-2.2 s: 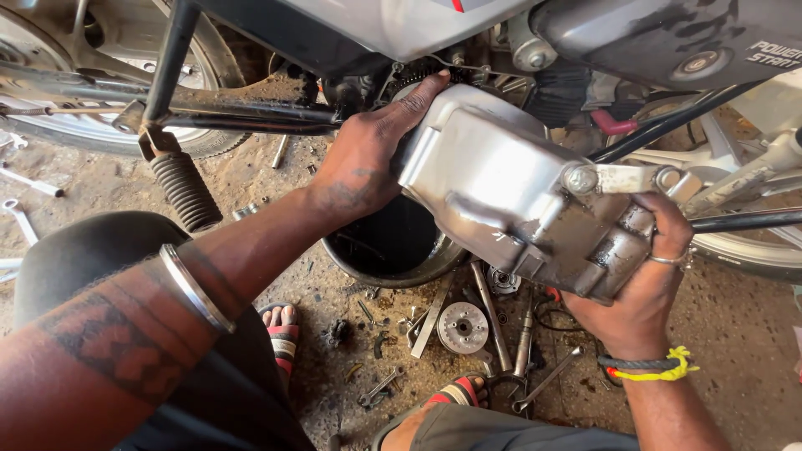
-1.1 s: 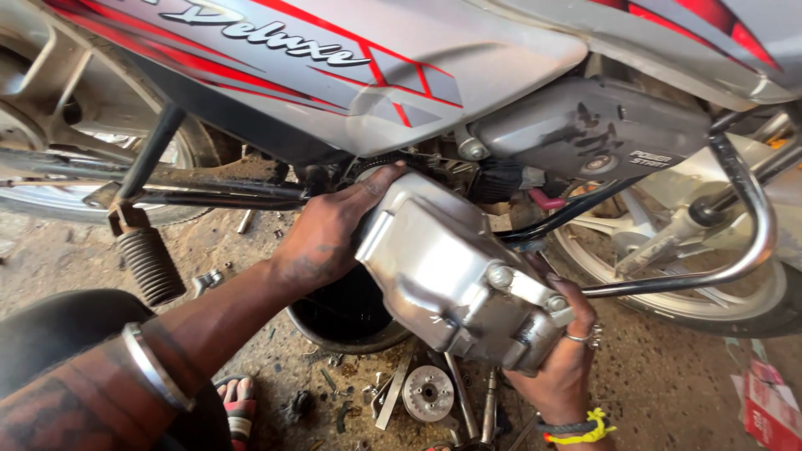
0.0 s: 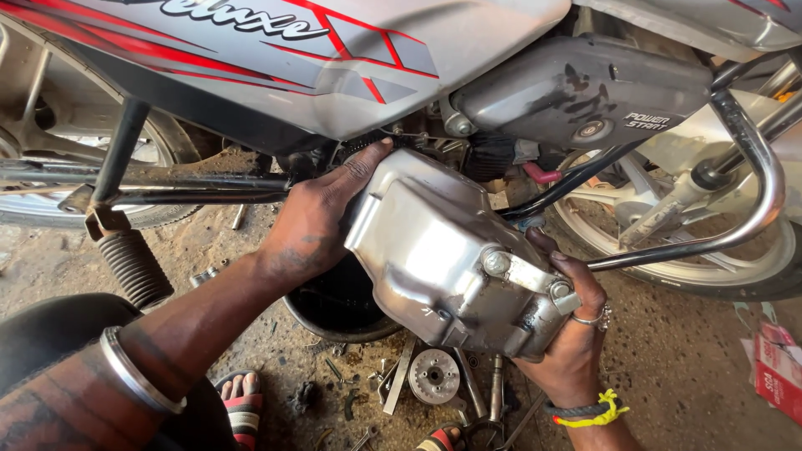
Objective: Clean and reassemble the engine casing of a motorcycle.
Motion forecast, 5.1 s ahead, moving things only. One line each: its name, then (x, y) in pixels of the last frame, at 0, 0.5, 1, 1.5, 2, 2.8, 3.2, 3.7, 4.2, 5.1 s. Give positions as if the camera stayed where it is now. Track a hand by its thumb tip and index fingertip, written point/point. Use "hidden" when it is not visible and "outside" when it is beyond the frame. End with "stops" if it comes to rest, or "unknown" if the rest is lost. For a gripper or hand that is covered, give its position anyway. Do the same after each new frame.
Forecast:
silver engine clutch cover: (451, 254) (451, 254) (464, 266) (461, 270) (477, 266) (485, 259) (483, 260) (486, 262) (467, 264) (475, 263)
left hand: (379, 224)/(384, 138) (378, 224)/(386, 137) (388, 221)/(379, 127) (387, 222)/(386, 132) (393, 206)/(381, 138) (396, 202)/(386, 138) (393, 201)/(384, 139) (394, 208)/(387, 137) (388, 215)/(389, 135) (389, 208)/(391, 130)
right hand: (481, 320)/(559, 261) (483, 316)/(562, 260) (561, 313)/(603, 278) (569, 314)/(599, 291) (568, 304)/(606, 294) (566, 289)/(579, 277) (585, 293)/(598, 280) (590, 298)/(615, 284) (566, 307)/(613, 287) (551, 304)/(625, 287)

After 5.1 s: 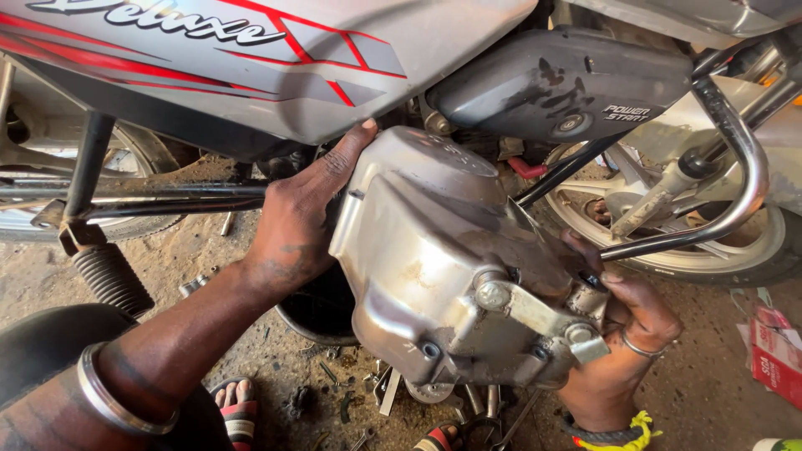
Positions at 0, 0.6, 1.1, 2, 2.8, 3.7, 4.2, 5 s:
silver engine clutch cover: (457, 261) (453, 259) (462, 258) (467, 258) (468, 252) (442, 250) (458, 260) (417, 262)
orange rag: hidden hidden hidden hidden hidden (497, 335) (492, 343) (454, 239)
left hand: (367, 206)/(362, 124) (372, 207)/(369, 123) (372, 208)/(369, 125) (381, 211)/(374, 129) (382, 225)/(385, 139) (378, 215)/(390, 180) (396, 258)/(383, 231) (383, 311)/(372, 262)
right hand: (538, 299)/(613, 280) (521, 310)/(602, 277) (521, 310)/(612, 277) (520, 309)/(608, 275) (507, 296)/(600, 253) (502, 287)/(500, 263) (514, 298)/(512, 282) (445, 240)/(477, 213)

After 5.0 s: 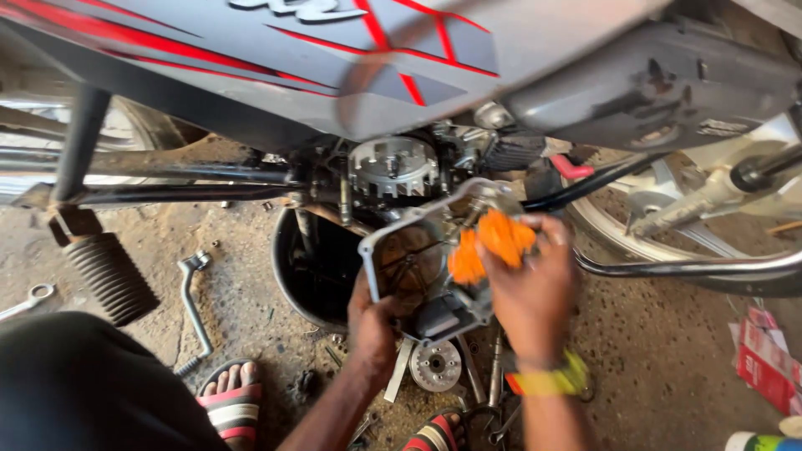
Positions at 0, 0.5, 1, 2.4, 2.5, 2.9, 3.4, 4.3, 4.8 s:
silver engine clutch cover: (439, 261) (461, 258) (469, 276) (464, 270) (467, 273) (456, 275) (464, 282) (470, 284) (462, 270)
orange rag: (491, 246) (438, 233) (433, 244) (439, 264) (430, 267) (419, 302) (417, 302) (413, 304) (386, 303)
left hand: (401, 311)/(388, 254) (406, 302)/(378, 238) (399, 305)/(397, 243) (397, 305)/(389, 247) (396, 304)/(386, 247) (394, 287)/(378, 245) (375, 277)/(392, 251) (372, 274)/(384, 246) (361, 268)/(400, 273)
right hand: (481, 245)/(520, 219) (444, 256)/(436, 253) (437, 269)/(437, 272) (445, 285)/(453, 243) (441, 274)/(436, 254) (426, 301)/(432, 276) (407, 269)/(409, 273) (405, 309)/(404, 295) (406, 307)/(397, 290)

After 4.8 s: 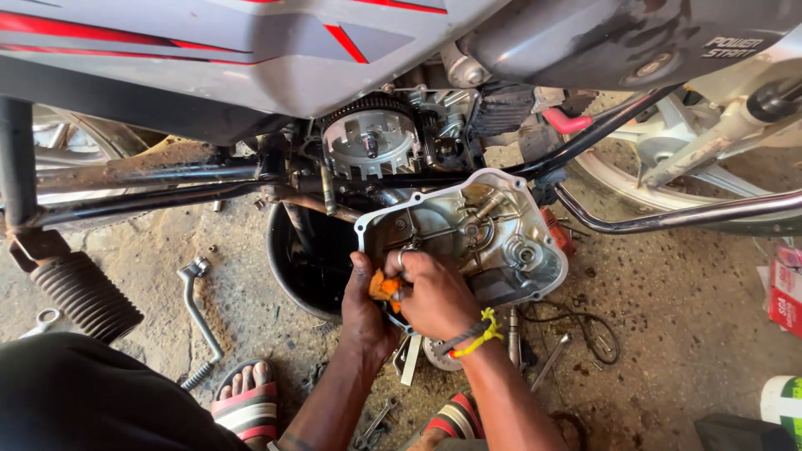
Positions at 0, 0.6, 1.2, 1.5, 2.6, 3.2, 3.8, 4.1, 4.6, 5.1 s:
silver engine clutch cover: (461, 244) (464, 223) (456, 235) (454, 231) (453, 241) (453, 243) (455, 280) (453, 275) (440, 271) (465, 256)
orange rag: (385, 288) (367, 269) (443, 316) (378, 305) (595, 286) (504, 324) (519, 338) (453, 391) (515, 395) (487, 280)
left hand: (353, 255)/(396, 256) (364, 251)/(384, 242) (365, 250)/(380, 213) (362, 250)/(374, 219) (389, 281)/(377, 217) (385, 280)/(373, 221) (367, 272)/(381, 204) (425, 266)/(357, 186) (412, 280)/(401, 240) (426, 245)/(401, 211)
right hand: (406, 291)/(395, 274) (386, 295)/(370, 276) (444, 338)/(439, 306) (404, 325)/(386, 308) (605, 291)/(622, 266) (483, 335)/(487, 328) (460, 291)/(478, 238) (465, 344)/(474, 312) (480, 393)/(488, 381) (479, 288)/(494, 260)

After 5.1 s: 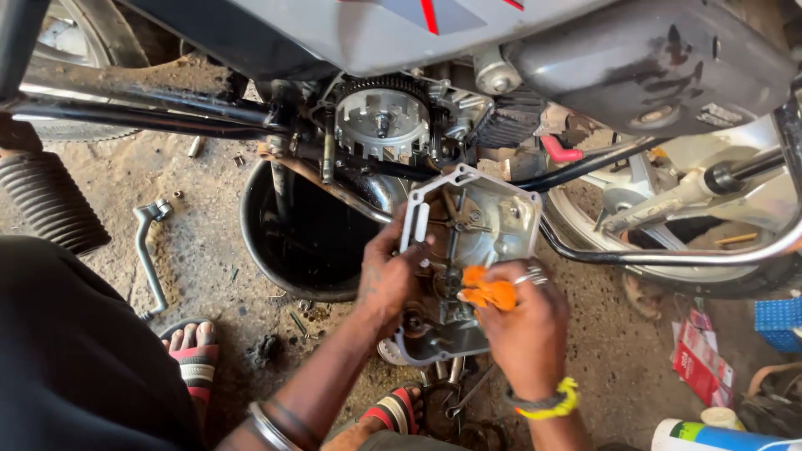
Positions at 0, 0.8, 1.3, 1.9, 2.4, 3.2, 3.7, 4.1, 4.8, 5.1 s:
silver engine clutch cover: (466, 263) (467, 272) (471, 273) (479, 267) (467, 259) (459, 255) (462, 261) (468, 269) (475, 276) (472, 277)
orange rag: (489, 289) (456, 319) (432, 280) (431, 305) (442, 375) outside (539, 292) (495, 282) (463, 279) (449, 277)
left hand: (433, 244)/(413, 204) (424, 260)/(427, 225) (425, 251)/(429, 229) (432, 249)/(426, 217) (420, 234)/(424, 214) (414, 240)/(422, 212) (423, 248)/(419, 214) (434, 257)/(404, 207) (437, 264)/(411, 214) (433, 262)/(428, 227)
right hand: (478, 296)/(502, 272) (453, 300)/(460, 273) (438, 318)/(428, 315) (437, 295)/(441, 276) (465, 401)/(447, 391) outside (524, 290)/(545, 286) (467, 315)/(481, 257) (440, 343)/(442, 329) (449, 298)/(470, 250)

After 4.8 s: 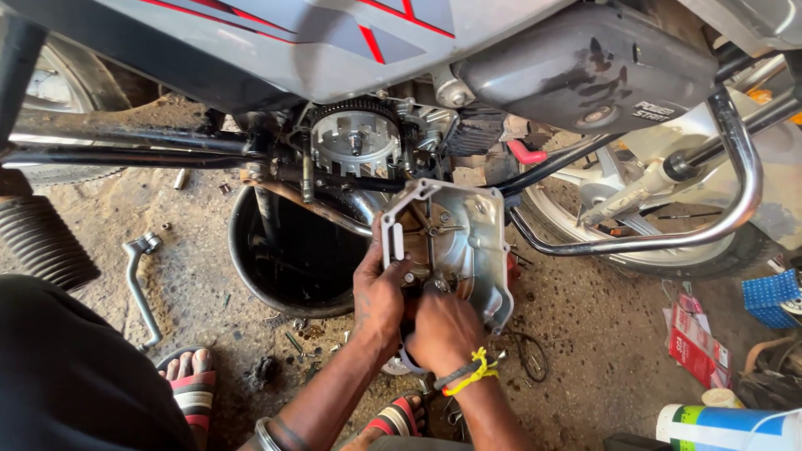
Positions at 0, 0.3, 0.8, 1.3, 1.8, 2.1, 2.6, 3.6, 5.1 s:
silver engine clutch cover: (446, 269) (444, 270) (442, 268) (429, 265) (430, 275) (417, 257) (424, 282) (470, 290) (448, 285)
orange rag: (436, 273) (422, 273) (410, 312) (652, 328) (630, 265) (535, 287) (518, 246) (618, 389) (433, 332)
left hand: (409, 261)/(382, 217) (406, 259)/(400, 228) (402, 255)/(404, 232) (383, 251)/(403, 253) (388, 251)/(423, 262) (383, 250)/(413, 255) (387, 268)/(421, 276) (414, 267)/(421, 249) (399, 282)/(392, 220)
right hand: (421, 336)/(423, 323) (423, 292)/(440, 246) (428, 341)/(422, 330) (694, 304)/(665, 297) (630, 274)/(638, 221) (537, 319)/(533, 252) (527, 261)/(518, 219) (615, 338)/(619, 311) (437, 302)/(433, 283)

